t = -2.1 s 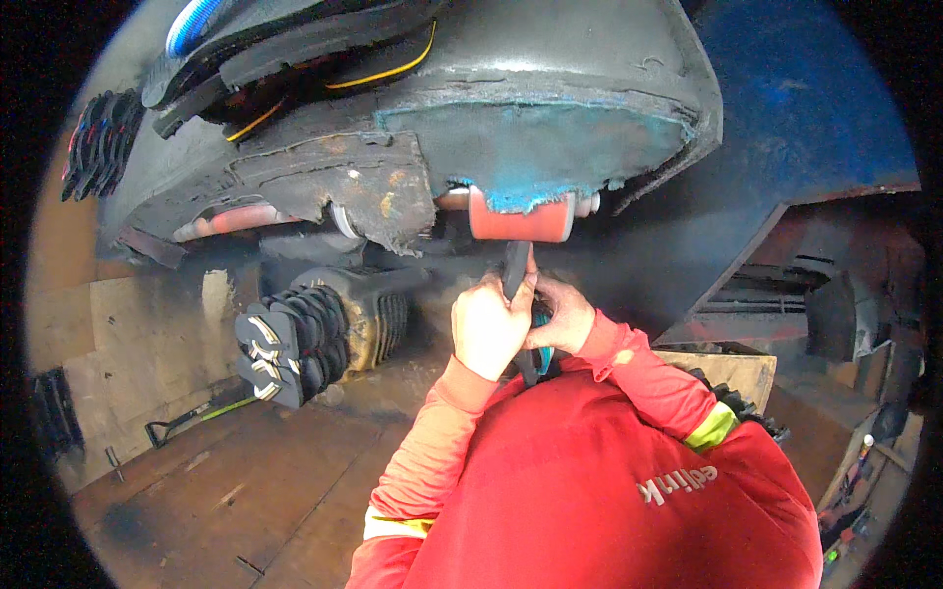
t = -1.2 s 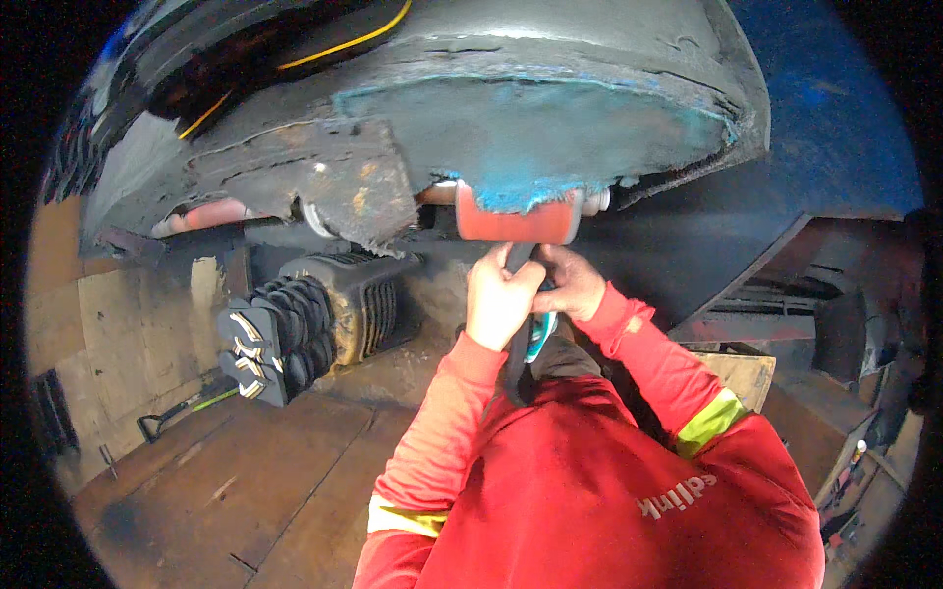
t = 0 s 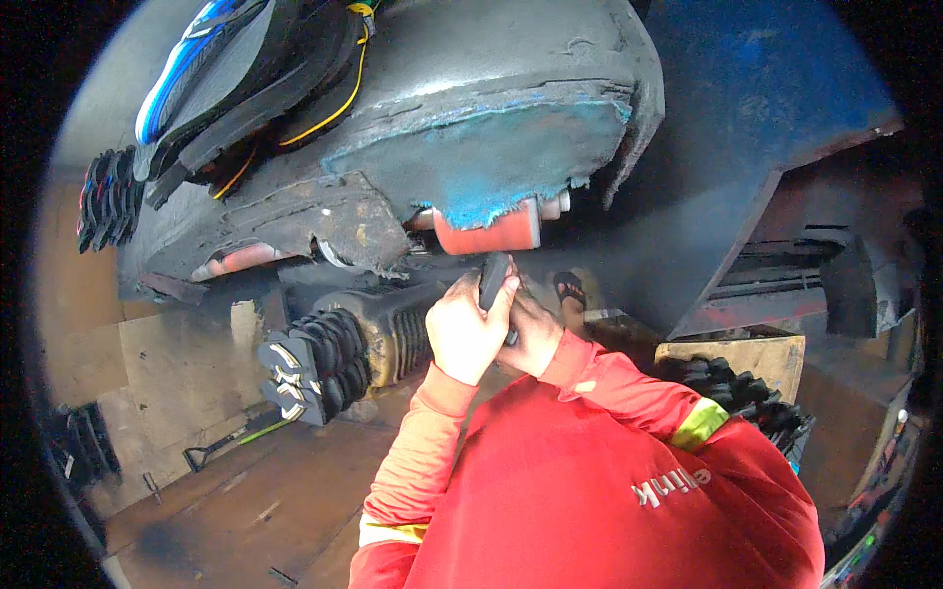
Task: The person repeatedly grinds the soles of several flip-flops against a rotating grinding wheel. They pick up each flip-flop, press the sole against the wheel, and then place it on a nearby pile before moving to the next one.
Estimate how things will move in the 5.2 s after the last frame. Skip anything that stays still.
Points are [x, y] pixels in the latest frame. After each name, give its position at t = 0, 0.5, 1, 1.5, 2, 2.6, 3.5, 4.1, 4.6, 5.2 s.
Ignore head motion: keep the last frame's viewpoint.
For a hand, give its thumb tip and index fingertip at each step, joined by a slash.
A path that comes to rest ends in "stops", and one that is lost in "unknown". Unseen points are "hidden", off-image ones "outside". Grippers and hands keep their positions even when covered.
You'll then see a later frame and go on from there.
black flip-flop with teal strap: [497, 287] [506, 284] [512, 285] [519, 282] [518, 282] [450, 392] [77, 169] [184, 37] [192, 40] [138, 112]
black flip-flop with teal strap: hidden hidden hidden hidden hidden [776, 496] [776, 496] [776, 496] [775, 459] [754, 461]
left hand: [512, 281]/[489, 274] [523, 279]/[502, 282] [526, 287]/[498, 272] [526, 285]/[508, 271] [531, 264]/[516, 270] [422, 390]/[410, 380] unknown
right hand: [484, 347]/[493, 273] [507, 341]/[506, 270] [511, 328]/[517, 267] [526, 323]/[523, 265] [511, 343]/[517, 277] [606, 569]/[628, 563] [700, 401]/[710, 434] [816, 423]/[812, 424] [771, 429]/[794, 425] [712, 455]/[733, 431]

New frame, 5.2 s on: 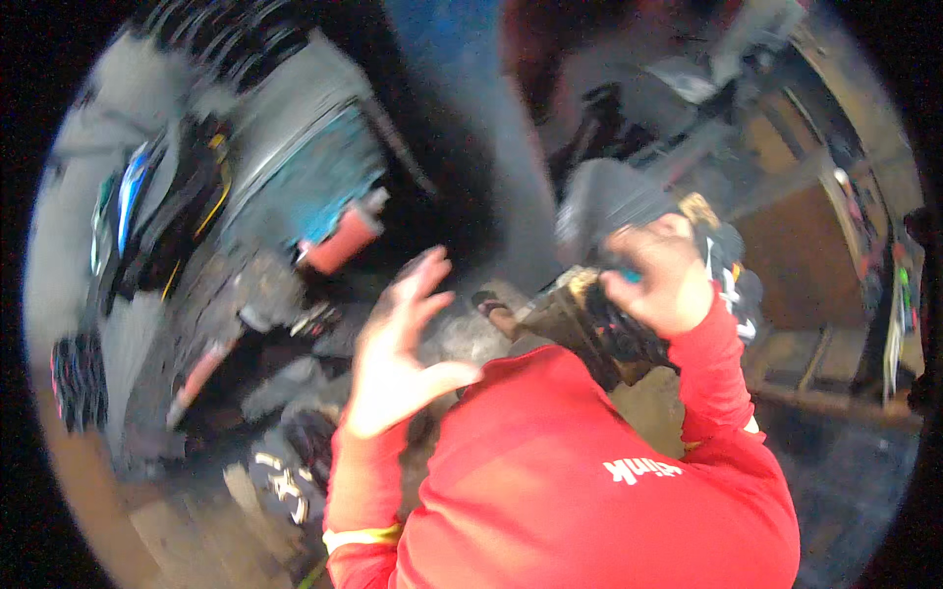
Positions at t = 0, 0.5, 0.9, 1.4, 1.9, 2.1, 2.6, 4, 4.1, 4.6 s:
black flip-flop with teal strap: [619, 228] [410, 281] [390, 282] [393, 279] [394, 286] [390, 285] [389, 279] [393, 298] stops
left hand: [476, 381]/[436, 273] [409, 301]/[387, 287] [390, 275]/[377, 281] [392, 269]/[389, 291] [391, 281]/[378, 293] [388, 282]/[380, 296] [386, 273]/[377, 284] [391, 306]/[360, 282] [392, 312]/[359, 288] [393, 318]/[358, 294]
right hand: [619, 280]/[614, 247] [427, 323]/[395, 292] [403, 330]/[381, 291] [421, 326]/[397, 281] [416, 331]/[389, 294] [415, 327]/[392, 290] [421, 332]/[389, 295] [405, 274]/[390, 301] [400, 273]/[385, 300] [398, 277]/[391, 305]

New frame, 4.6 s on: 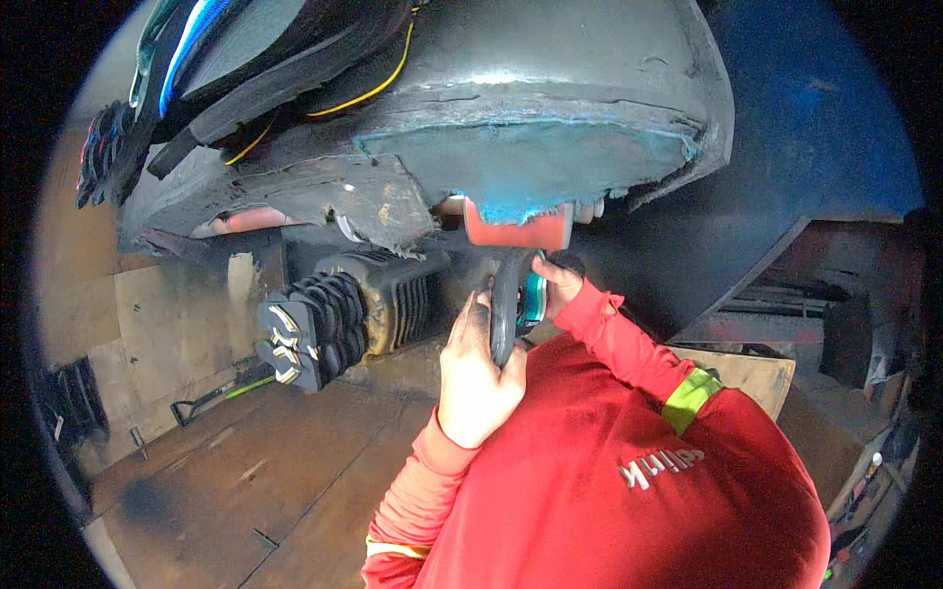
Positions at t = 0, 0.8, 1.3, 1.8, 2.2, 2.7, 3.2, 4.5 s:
black flip-flop with teal strap: [513, 299] [506, 299] [501, 294] [521, 289] [516, 291] [500, 316] [503, 314] [497, 331]
left hand: [506, 342]/[486, 286] [525, 340]/[501, 286] [504, 340]/[490, 283] [530, 323]/[521, 277] [524, 334]/[519, 281] [494, 401]/[486, 324] [501, 392]/[489, 315] [498, 414]/[471, 367]
right hand: [530, 254]/[501, 264] [525, 260]/[498, 268] [536, 261]/[506, 263] [551, 259]/[522, 260] [539, 257]/[511, 256] [527, 279]/[517, 245] [536, 275]/[512, 259] [521, 306]/[549, 244]

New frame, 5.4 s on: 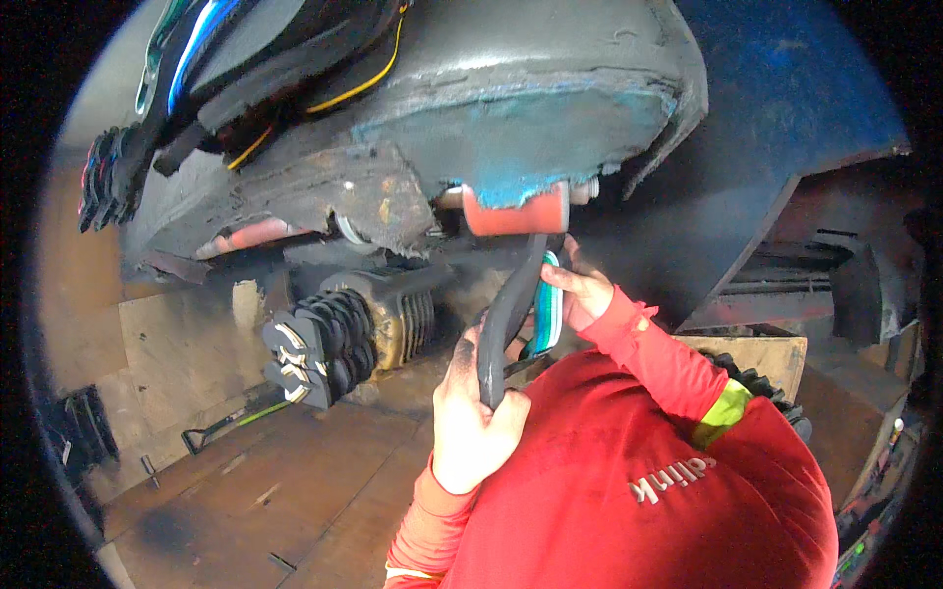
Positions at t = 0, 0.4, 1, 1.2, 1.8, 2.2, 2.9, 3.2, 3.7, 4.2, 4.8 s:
black flip-flop with teal strap: [516, 306] [521, 321] [532, 322] [535, 327] [532, 323] [528, 332] [539, 285] [532, 285] [551, 292] [535, 279] [533, 280]
left hand: [507, 392]/[496, 324] [519, 406]/[498, 363] [545, 280]/[543, 247] [545, 281]/[543, 254] [544, 273]/[544, 238] [544, 283]/[547, 256] [542, 265]/[528, 250] [546, 255]/[536, 260] [555, 261]/[536, 246] [545, 259]/[535, 252] [549, 277]/[541, 264]
right hand: [544, 272]/[543, 234] [508, 332]/[562, 243] [542, 258]/[519, 262] [534, 309]/[518, 256] [535, 313]/[525, 241] [530, 330]/[522, 254] [529, 333]/[533, 265] [531, 335]/[521, 272] [555, 328]/[539, 266] [531, 331]/[536, 276] [540, 310]/[542, 267]

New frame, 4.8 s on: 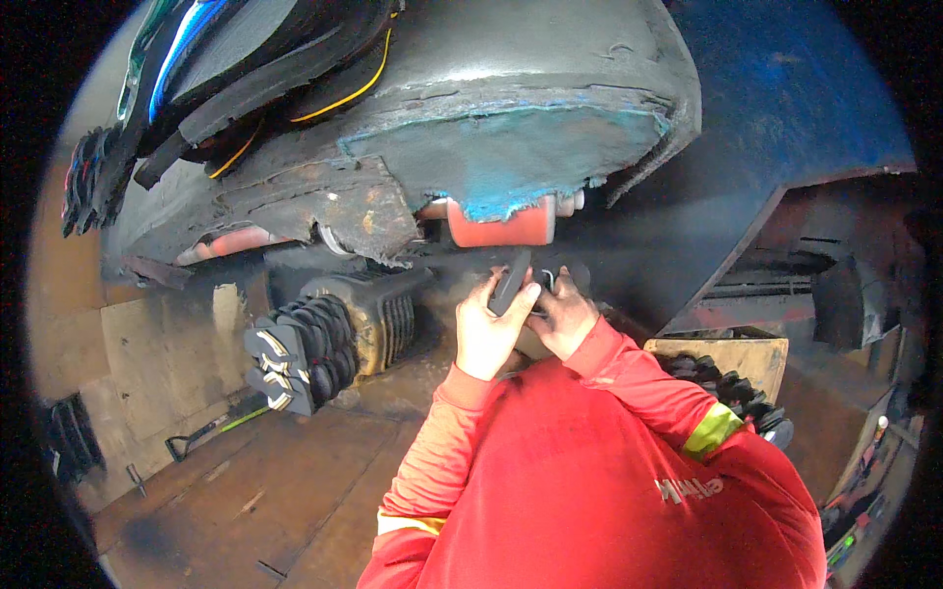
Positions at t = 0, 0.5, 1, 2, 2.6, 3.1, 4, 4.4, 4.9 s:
black flip-flop with teal strap: [516, 289] [513, 280] [522, 276] [535, 266] [537, 262] [491, 290] [507, 281] [477, 294] [483, 308]
left hand: [533, 287]/[524, 273] [526, 272]/[511, 267] [532, 278]/[520, 271] [535, 284]/[515, 273] [523, 284]/[509, 276] [494, 318]/[465, 296] [511, 282]/[493, 267] [484, 314]/[462, 305] [486, 345]/[465, 320]
right hand: [523, 318]/[524, 275] [509, 336]/[506, 290] [528, 317]/[520, 274] [527, 315]/[511, 273] [537, 325]/[515, 276] [530, 249]/[509, 249] [542, 255]/[519, 262] [513, 265]/[490, 272] [517, 278]/[495, 270]

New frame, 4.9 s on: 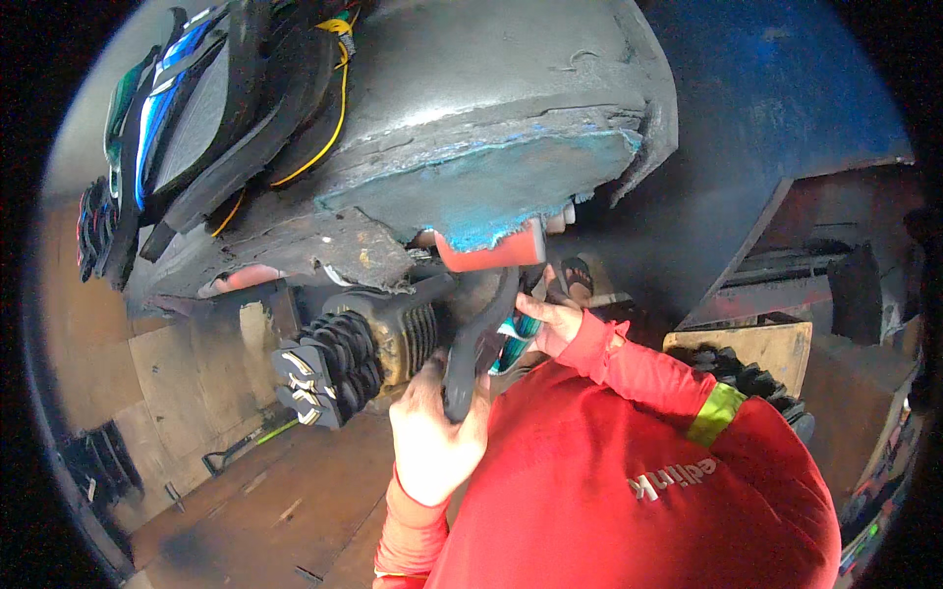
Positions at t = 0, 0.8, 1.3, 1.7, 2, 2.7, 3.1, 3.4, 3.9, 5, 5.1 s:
black flip-flop with teal strap: [486, 327] [500, 354] [502, 336] [494, 362] [493, 325] [489, 364] [508, 348] [502, 364] [499, 350] stops
left hand: [483, 370]/[462, 347] [493, 427]/[467, 399] [490, 406]/[477, 373] [478, 446]/[460, 411] [484, 382]/[476, 345] [481, 458]/[460, 421] [500, 432]/[478, 397] [487, 455]/[472, 425] [496, 426]/[463, 363] [515, 341]/[506, 296] [509, 351]/[499, 305]
right hand: [522, 291]/[501, 282] [524, 313]/[521, 278] [531, 291]/[510, 268] [520, 322]/[503, 283] [525, 274]/[502, 269] [512, 318]/[493, 274] [532, 290]/[513, 262] [524, 311]/[514, 262] [506, 330]/[529, 257] [507, 310]/[497, 264] [506, 319]/[510, 256]

